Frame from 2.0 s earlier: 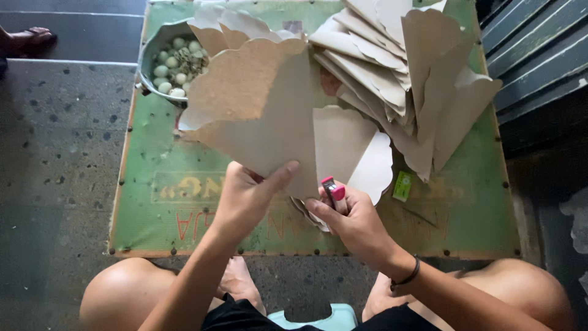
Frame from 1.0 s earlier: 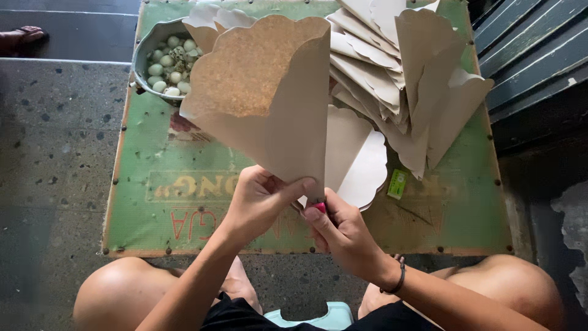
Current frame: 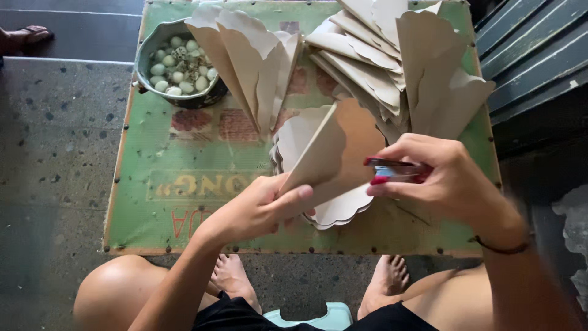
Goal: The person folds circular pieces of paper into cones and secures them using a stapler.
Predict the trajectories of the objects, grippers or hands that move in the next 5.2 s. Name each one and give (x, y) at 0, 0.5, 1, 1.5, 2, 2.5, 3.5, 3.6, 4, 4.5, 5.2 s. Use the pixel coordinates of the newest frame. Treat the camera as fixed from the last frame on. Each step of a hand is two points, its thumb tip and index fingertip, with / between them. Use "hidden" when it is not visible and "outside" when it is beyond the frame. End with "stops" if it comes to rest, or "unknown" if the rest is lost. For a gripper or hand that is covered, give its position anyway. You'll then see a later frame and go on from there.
pink and metal stapler: (397, 171) (367, 210) (356, 202) (370, 178) (330, 188) (326, 184) (325, 180) (325, 179) (326, 171) (323, 169) (339, 169)
scalloped brown paper piece: (333, 156) (342, 177) (341, 174) (283, 97) (288, 82) stops
scalloped brown paper piece: (303, 138) (303, 138) (303, 138) (303, 138) (303, 138) (303, 138) (303, 138) (303, 138) (346, 159) (350, 161) (355, 156)
left hand: (307, 186)/(310, 209) (318, 212)/(313, 228) (316, 222)/(311, 234) (273, 150)/(275, 138) (259, 139)/(236, 106) (275, 164)/(273, 144) (287, 171)/(289, 159) (289, 170)/(290, 159) (299, 174)/(292, 164) (297, 176)/(290, 162) (312, 176)/(312, 177)
right hand: (376, 195)/(374, 162) (351, 233)/(345, 206) (337, 223)/(345, 202) (348, 195)/(356, 177) (303, 212)/(319, 194) (300, 195)/(308, 192) (298, 192)/(307, 191) (298, 191)/(306, 191) (296, 184)/(301, 181) (301, 181)/(301, 180) (318, 177)/(319, 184)

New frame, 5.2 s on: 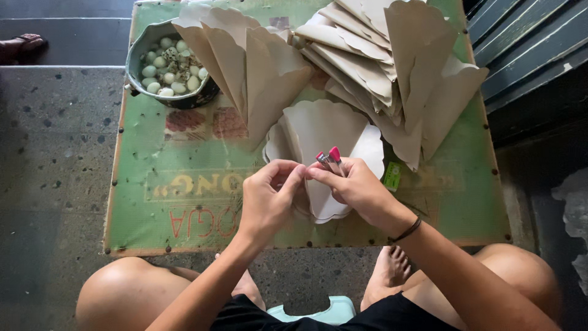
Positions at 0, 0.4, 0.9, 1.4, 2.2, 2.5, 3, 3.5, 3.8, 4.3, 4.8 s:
pink and metal stapler: (331, 162) (332, 161) (335, 158) (335, 157) (335, 148) (360, 134) (353, 139) (403, 115) (375, 138) (349, 157) (346, 166)
scalloped brown paper piece: (331, 145) (333, 144) (333, 143) (335, 141) (336, 150) (326, 144) (329, 154) (319, 141) (301, 118) (277, 106) (275, 103)
left hand: (304, 171)/(304, 171) (306, 168)/(308, 170) (314, 172)/(310, 167) (315, 173)/(312, 167) (300, 169)/(302, 172) (302, 173)/(287, 143) (320, 182)/(312, 161) (308, 180)/(298, 147) (309, 179)/(275, 128) (304, 174)/(279, 131) (279, 163)/(295, 152)
right hand: (310, 171)/(311, 179) (311, 172)/(312, 174) (315, 162)/(309, 173) (314, 162)/(310, 172) (320, 153)/(317, 164) (346, 142)/(346, 157) (340, 144)/(342, 159) (380, 115)/(378, 121) (350, 158)/(357, 154) (318, 180)/(331, 161) (312, 187)/(328, 170)

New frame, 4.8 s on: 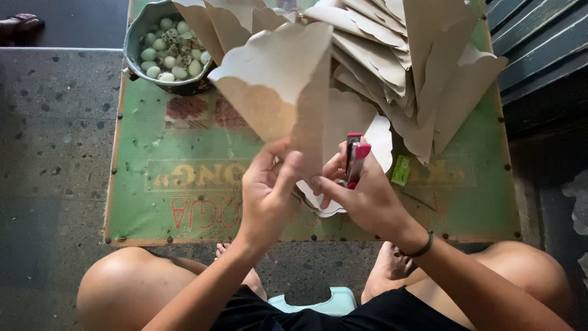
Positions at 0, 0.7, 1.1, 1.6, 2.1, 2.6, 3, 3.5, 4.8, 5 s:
pink and metal stapler: (356, 160) (377, 149) (477, 88) (423, 114) (311, 185) (313, 189) (305, 200) (402, 138) (360, 174) (384, 146)
scalloped brown paper piece: (285, 92) (340, 85) (362, 112) (271, 80) (237, 82) (244, 83) (217, 83) (331, 120) (332, 145) (311, 119)
left hand: (286, 156)/(303, 145) (325, 185)/(318, 179) (339, 213)/(327, 217) (294, 152)/(298, 144) (283, 150)/(281, 137) (292, 156)/(288, 142) (255, 137)/(281, 123) (301, 169)/(309, 162) (309, 188)/(296, 208) (290, 174)/(292, 184)
right hand: (320, 181)/(336, 164) (322, 171)/(340, 174) (418, 92)/(450, 95) (392, 106)/(396, 123) (299, 192)/(302, 194) (305, 192)/(302, 195) (286, 203)/(299, 203) (374, 147)/(391, 117) (335, 195)/(345, 159) (350, 170)/(361, 137)

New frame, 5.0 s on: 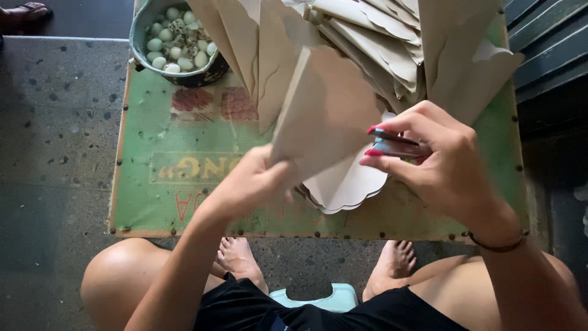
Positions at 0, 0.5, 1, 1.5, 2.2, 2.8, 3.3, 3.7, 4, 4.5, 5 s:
pink and metal stapler: (397, 145) (372, 161) (344, 170) (335, 163) (338, 160) (369, 143) (414, 129) (398, 134) (388, 135) (401, 140) (433, 130)
scalloped brown paper piece: (322, 115) (266, 46) (276, 52) stops
scalloped brown paper piece: (345, 182) (345, 182) (345, 182) (345, 140) (348, 138) (347, 139) (352, 143) (348, 146) (338, 151) (335, 141) (331, 127)
left hand: (298, 171)/(299, 181) (265, 98)/(216, 70) (289, 146)/(289, 145) (302, 150)/(296, 149) (305, 149)/(299, 150) (333, 170)/(305, 139) (328, 183)/(331, 157) (341, 200)/(350, 189) (348, 200)/(344, 213) (336, 196)/(309, 163) (336, 193)/(337, 192)
right hand: (361, 169)/(373, 135) (348, 177)/(363, 156) (313, 201)/(333, 170) (309, 176)/(313, 172) (314, 173)/(316, 171) (350, 152)/(352, 158) (405, 130)/(407, 132) (374, 145)/(385, 150) (361, 143)/(369, 149) (353, 147)/(381, 150) (371, 142)/(397, 140)

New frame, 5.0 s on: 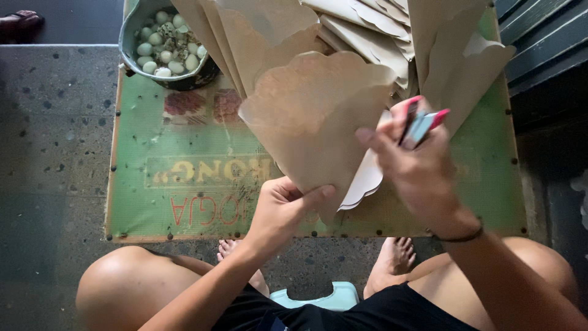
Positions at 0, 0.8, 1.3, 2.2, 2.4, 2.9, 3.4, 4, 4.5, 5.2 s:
pink and metal stapler: (421, 123) (338, 181) (346, 165) (317, 195) (320, 195) (307, 202) (398, 145) (362, 186) (367, 166) (350, 176)
scalloped brown paper piece: (317, 124) (252, 96) (248, 86) (230, 87) (229, 86) (187, 79) (312, 104) (346, 153) (327, 133) (267, 56)
left hand: (327, 190)/(329, 189) (259, 134)/(264, 129) (300, 163)/(302, 159) (294, 175)/(287, 160) (300, 175)/(292, 152) (244, 138)/(272, 117) (306, 177)/(308, 155) (320, 188)/(316, 199) (305, 184)/(305, 202) (256, 101)/(207, 64)
right hand: (359, 138)/(385, 135) (298, 200)/(322, 191) (306, 184)/(336, 177) (308, 200)/(303, 189) (311, 198)/(304, 190) (289, 212)/(296, 199) (370, 167)/(375, 119) (343, 210)/(352, 171) (340, 194)/(352, 156) (329, 193)/(340, 169)

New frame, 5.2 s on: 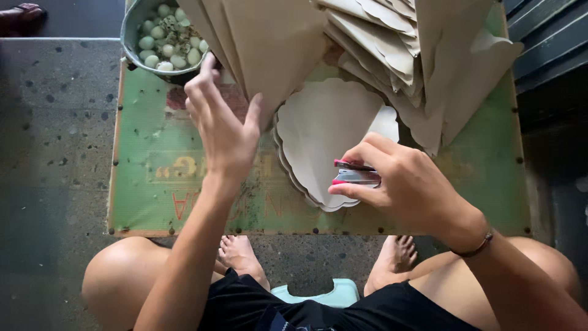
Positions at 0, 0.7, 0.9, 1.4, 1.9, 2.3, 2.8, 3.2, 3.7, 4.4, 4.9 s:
pink and metal stapler: (356, 175) (321, 167) (321, 166) (321, 174) (358, 158) (354, 160) (356, 156) (382, 136) (403, 130) (370, 154) (357, 170)
scalloped brown paper piece: (276, 51) (297, 56) stops
scalloped brown paper piece: (329, 129) (329, 129) (329, 129) (338, 131) (340, 143) (356, 146) (364, 144) (339, 158) (321, 119) (315, 147) (309, 139)
left hand: (262, 97)/(214, 59) (283, 147)/(281, 140) (280, 150)/(279, 138) (276, 165)/(272, 135) (301, 162)/(255, 111) (319, 164)/(291, 144) (333, 173)/(332, 166) (325, 171)/(316, 169) (324, 182)/(309, 143) (325, 180)/(329, 189) (306, 163)/(285, 143)
right hand: (335, 192)/(346, 167) (301, 185)/(315, 170) (306, 187)/(313, 174) (306, 192)/(314, 173) (337, 168)/(334, 181) (341, 173)/(345, 181) (342, 163)/(353, 169) (359, 154)/(362, 155) (372, 152)/(383, 140) (338, 167)/(353, 155) (322, 189)/(339, 166)

